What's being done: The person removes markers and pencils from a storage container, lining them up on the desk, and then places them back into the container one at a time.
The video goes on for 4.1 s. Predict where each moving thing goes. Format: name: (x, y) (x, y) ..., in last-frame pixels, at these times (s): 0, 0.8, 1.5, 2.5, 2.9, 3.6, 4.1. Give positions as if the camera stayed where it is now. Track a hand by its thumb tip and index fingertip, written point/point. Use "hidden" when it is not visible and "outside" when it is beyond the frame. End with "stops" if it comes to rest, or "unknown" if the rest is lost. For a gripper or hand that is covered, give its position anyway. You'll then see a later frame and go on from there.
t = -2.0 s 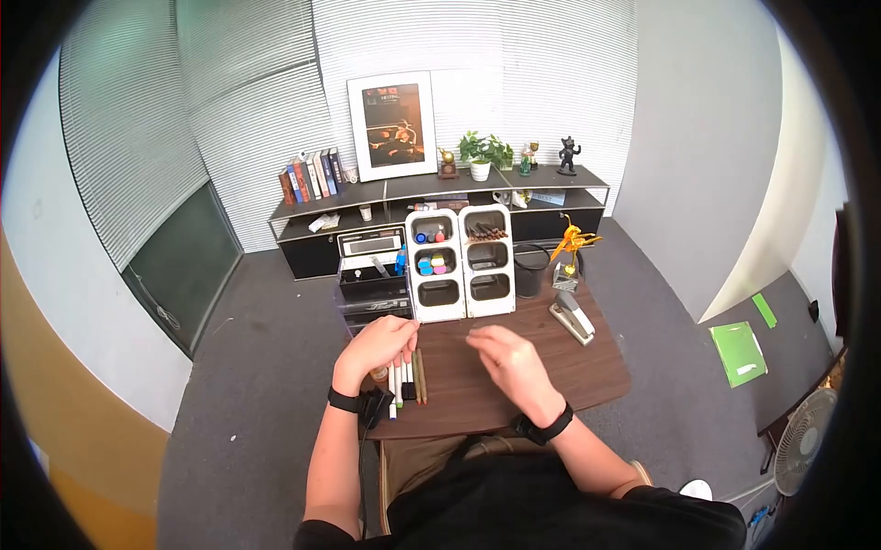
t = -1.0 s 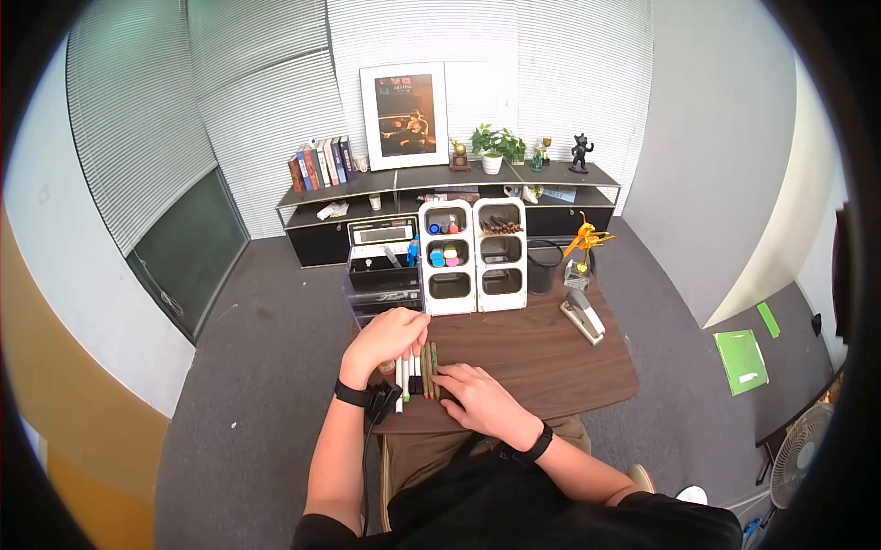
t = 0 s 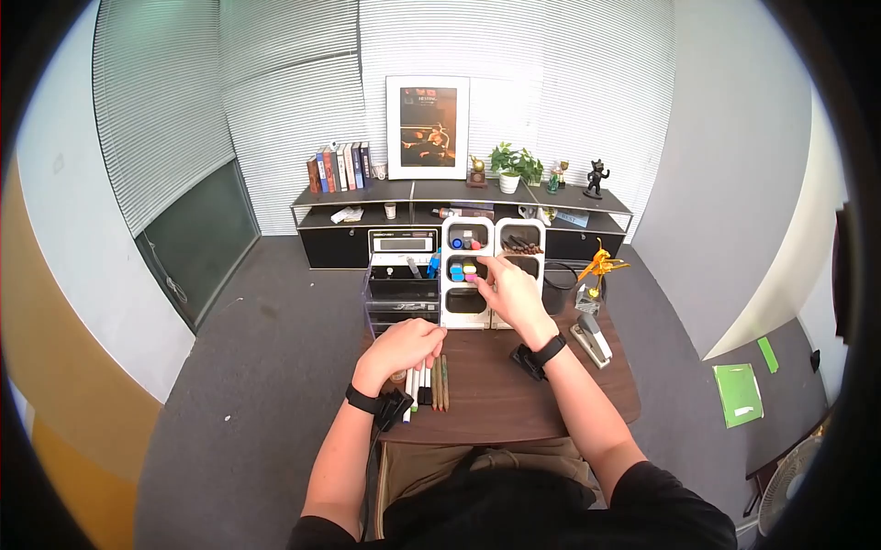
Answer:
pink pencil: hidden (532, 248) (481, 362) (450, 389) stops
black pencil: hidden hidden hidden hidden hidden (557, 241) (483, 362)
right hand: (479, 281)/(481, 262) (548, 252)/(548, 246) (486, 377)/(488, 373) (458, 410)/(452, 383) (506, 329)/(507, 307) (574, 248)/(578, 238) (493, 384)/(490, 375)

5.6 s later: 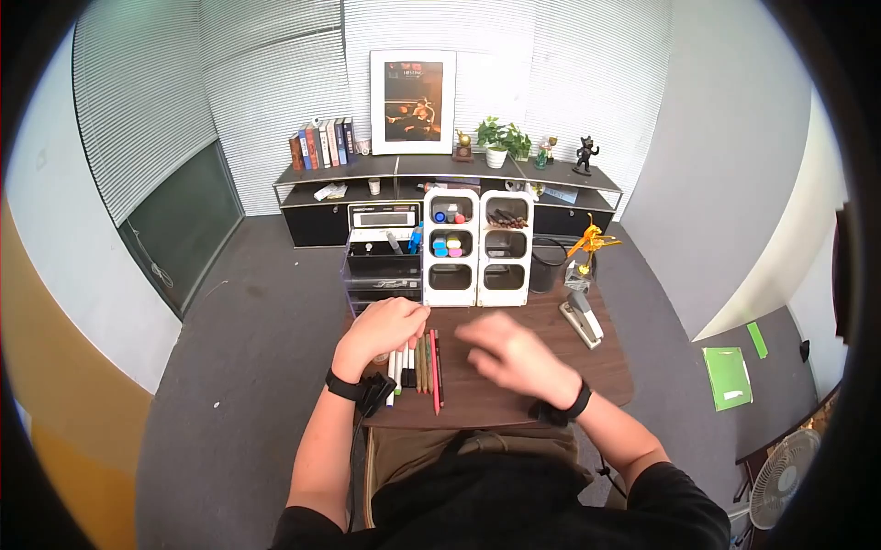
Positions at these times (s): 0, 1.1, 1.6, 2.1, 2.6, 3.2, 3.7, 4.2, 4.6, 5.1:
dark brown pencil: hidden (557, 289) (456, 367) (448, 374) stops
yellow pencil: hidden hidden hidden hidden hidden (521, 225) (563, 236) (461, 363) (452, 370) (448, 370)
right hand: (478, 357)/(462, 333) (555, 303)/(560, 295) (485, 399)/(474, 392) (471, 408)/(459, 394) (469, 402)/(455, 386) (528, 240)/(530, 225) (572, 248)/(577, 237) (482, 392)/(469, 380) (474, 412)/(468, 405) (469, 407)/(459, 395)

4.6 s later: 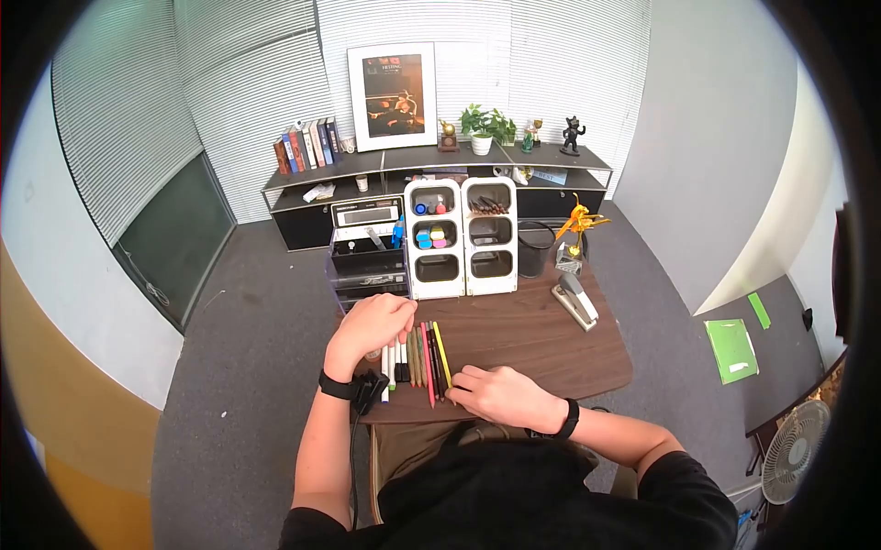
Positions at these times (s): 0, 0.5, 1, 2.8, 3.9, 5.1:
right hand: (469, 403)/(463, 396) (464, 398)/(453, 386) (482, 338)/(476, 320) (471, 393)/(465, 386) (476, 384)/(453, 365) (524, 225)/(526, 211)

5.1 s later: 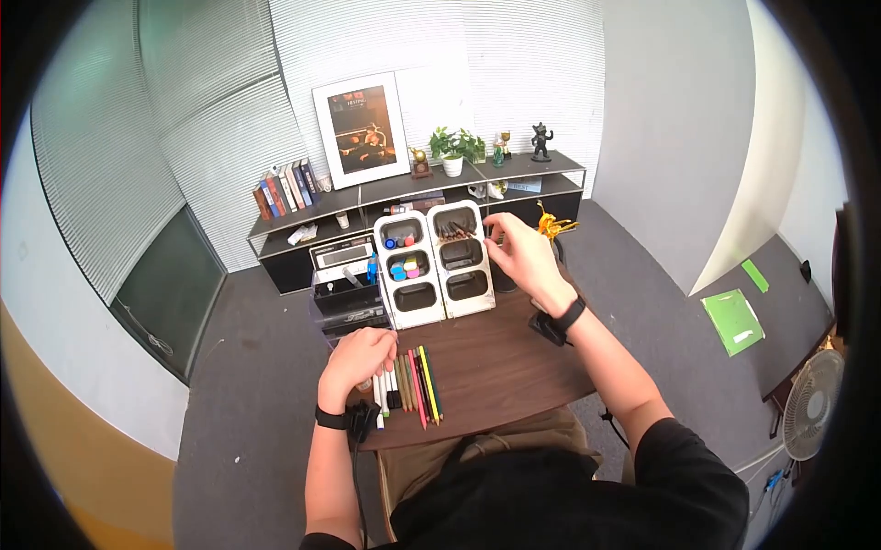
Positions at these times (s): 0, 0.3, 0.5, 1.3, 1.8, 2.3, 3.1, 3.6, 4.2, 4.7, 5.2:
charcoal pencil: hidden (467, 232) (507, 220) (442, 382) stops
black-capped brown pencil: hidden hidden hidden hidden hidden hidden (483, 219) (454, 369) (442, 380) stops
right hand: (487, 245)/(488, 230) (479, 238)/(478, 227) (499, 231)/(500, 222) (470, 413)/(463, 407) (462, 403)/(448, 389) (470, 347)/(459, 331) (489, 225)/(489, 216) (473, 391)/(460, 383) (468, 409)/(451, 400) (479, 312)/(470, 293) (472, 247)/(464, 229)

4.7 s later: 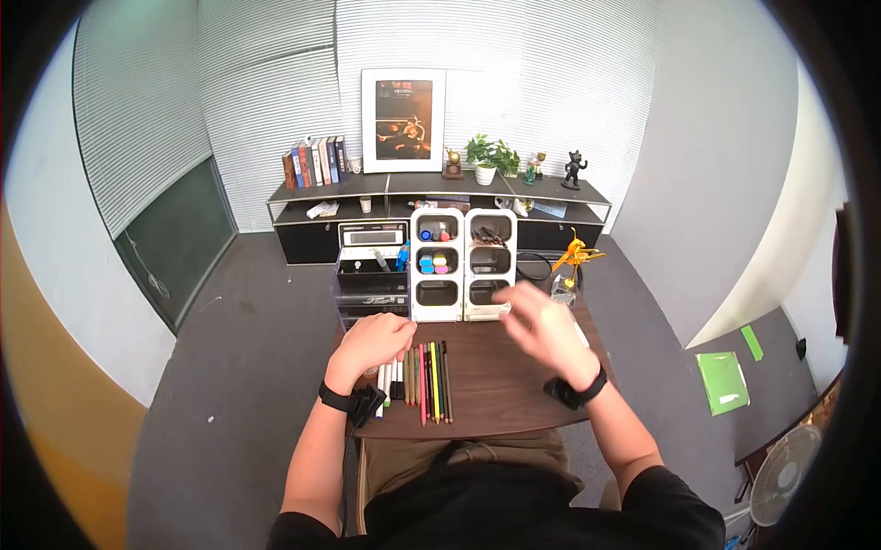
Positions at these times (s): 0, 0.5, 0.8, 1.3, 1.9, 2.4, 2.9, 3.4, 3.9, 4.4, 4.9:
dark maroon pencil: hidden (496, 241) (507, 244) (512, 314) (470, 381) (455, 384) stops
blue pencil: hidden hidden hidden hidden hidden hidden hidden hidden (496, 242) (548, 253) (512, 349)
right hand: (505, 319)/(500, 299) (505, 256)/(501, 237) (523, 261)/(514, 239) (539, 361)/(517, 329) (495, 429)/(471, 408) (477, 411)/(459, 384) (479, 401)/(458, 379) (507, 322)/(495, 300) (514, 264)/(503, 233) (570, 283)/(553, 251) (527, 381)/(507, 365)

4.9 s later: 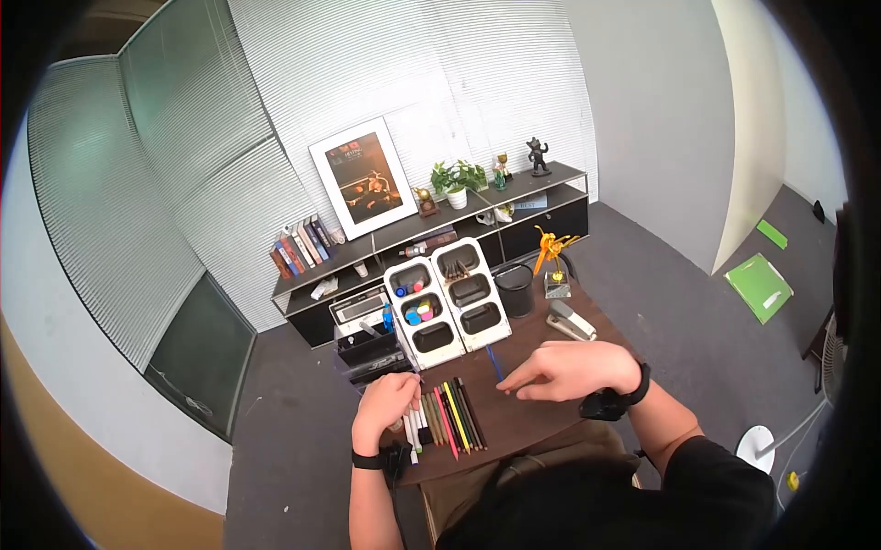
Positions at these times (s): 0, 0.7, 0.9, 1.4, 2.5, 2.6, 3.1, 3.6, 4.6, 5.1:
blue pencil: (498, 371) (482, 409) (482, 409) (476, 411) stops
orange pencil: hidden hidden hidden hidden hidden hidden (462, 276) (470, 265) (479, 411) (482, 410)
right hand: (523, 395)/(502, 386) (508, 437)/(494, 425) (499, 423)/(484, 405) (495, 425)/(478, 409) (499, 423)/(479, 408) (497, 417)/(479, 403) (484, 303)/(472, 282) (495, 281)/(480, 260) (512, 445)/(499, 437) (505, 424)/(490, 416)

